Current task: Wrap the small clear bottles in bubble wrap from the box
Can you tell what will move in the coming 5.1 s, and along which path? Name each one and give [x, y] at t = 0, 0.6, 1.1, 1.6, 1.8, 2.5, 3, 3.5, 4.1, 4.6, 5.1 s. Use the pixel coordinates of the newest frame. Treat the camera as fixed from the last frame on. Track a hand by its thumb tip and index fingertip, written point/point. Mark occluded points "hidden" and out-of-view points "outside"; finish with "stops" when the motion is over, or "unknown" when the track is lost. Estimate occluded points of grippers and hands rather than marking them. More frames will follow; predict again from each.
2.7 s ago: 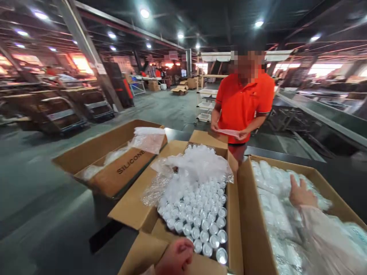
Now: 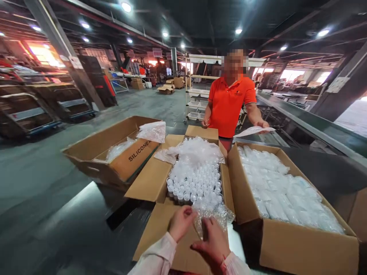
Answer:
bubble wrap pouch: [211, 214] [212, 217] [210, 220] [216, 221] [212, 221] [205, 222] [199, 216] [197, 219] [201, 219] [203, 230] [208, 215]
small clear bottle: hidden [169, 184] [160, 195] [200, 236] [199, 233] [198, 226] [200, 219] [194, 221] [199, 220] [199, 236] [210, 233]
left hand: [194, 211]/[191, 208] [170, 191]/[172, 186] [161, 185]/[164, 187] [199, 248]/[205, 224] [200, 233]/[205, 222] [197, 230]/[200, 228] [203, 232]/[200, 228] [199, 233]/[195, 232] [203, 231]/[202, 227] [212, 242]/[208, 218] [190, 214]/[189, 189]
right hand: [196, 241]/[201, 220] [206, 236]/[208, 240] [206, 232]/[206, 240] [212, 221]/[209, 223] [209, 223]/[205, 221] [202, 238]/[196, 230] [199, 239]/[194, 231] [208, 245]/[206, 242] [202, 245]/[198, 245] [207, 244]/[204, 230] [216, 224]/[218, 230]

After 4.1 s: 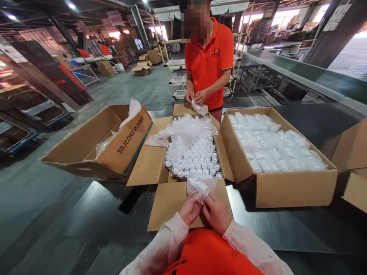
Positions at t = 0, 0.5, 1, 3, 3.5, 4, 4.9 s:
bubble wrap pouch: [201, 186] [203, 193] [206, 180] [268, 132] [255, 135] hidden hidden
small clear bottle: [200, 186] [201, 199] [211, 194] hidden hidden hidden hidden
left hand: [204, 194]/[203, 192] [213, 201]/[208, 183] [187, 184]/[184, 163] unknown
right hand: [206, 204]/[203, 205] [209, 203]/[204, 193] [214, 186]/[218, 190] [270, 126]/[269, 122] [260, 131]/[260, 131] [231, 150]/[227, 147] [193, 188]/[192, 187]

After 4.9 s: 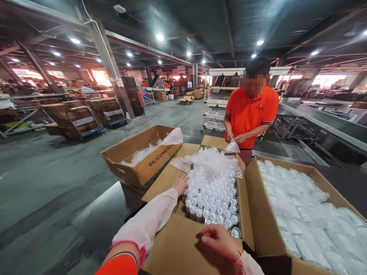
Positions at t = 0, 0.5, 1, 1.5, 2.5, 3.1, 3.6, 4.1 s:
bubble wrap pouch: [194, 182] [203, 216] [239, 222] [222, 250] [233, 240] [213, 231] [219, 247] [216, 256]
small clear bottle: hidden hidden hidden [182, 229] [222, 242] [213, 239] [217, 250] outside
left hand: [188, 187]/[189, 188] [206, 204]/[202, 205] [184, 190]/[188, 189] [181, 240]/[185, 230] [218, 251]/[216, 248] [215, 244]/[214, 243] [218, 260]/[214, 249] [202, 229]/[200, 198]
right hand: [203, 240]/[201, 237] [203, 215]/[208, 217] [236, 231]/[232, 226] [220, 245]/[218, 255] [225, 273]/[215, 249] [211, 273]/[202, 257] outside/[204, 260] [222, 263]/[218, 257]

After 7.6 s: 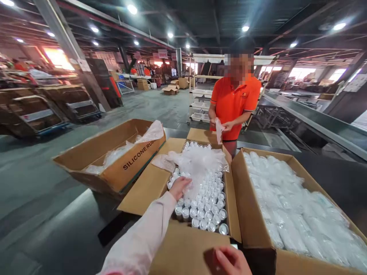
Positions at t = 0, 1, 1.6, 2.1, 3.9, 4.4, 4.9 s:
bubble wrap pouch: [195, 182] [212, 251] [213, 246] [215, 251] [205, 266] outside [207, 257]
small clear bottle: hidden hidden [165, 208] [202, 263] [215, 261] outside outside
left hand: [193, 179]/[187, 182] [181, 236]/[184, 226] [167, 204]/[166, 198] [201, 270]/[204, 260] [202, 264]/[212, 272] outside/[210, 265] [204, 266]/[202, 271]

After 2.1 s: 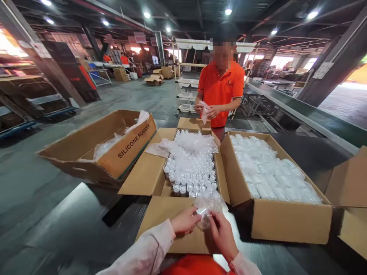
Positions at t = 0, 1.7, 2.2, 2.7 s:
bubble wrap pouch: [210, 206] [203, 216] [200, 221] [204, 207]
small clear bottle: [200, 214] [210, 211] [200, 222] [206, 221]
left hand: [200, 218]/[202, 212] [200, 214]/[208, 220] [193, 229]/[206, 206] [202, 211]/[201, 218]
right hand: [212, 216]/[208, 212] [189, 245]/[183, 237] [204, 224]/[208, 226] [211, 228]/[206, 216]

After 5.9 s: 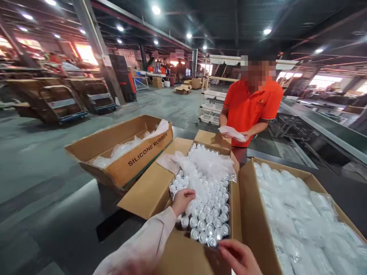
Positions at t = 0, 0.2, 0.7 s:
bubble wrap pouch: [196, 187] [202, 219] [191, 250]
left hand: [196, 196]/[195, 196] [198, 216]/[193, 215] [178, 227]/[178, 218]

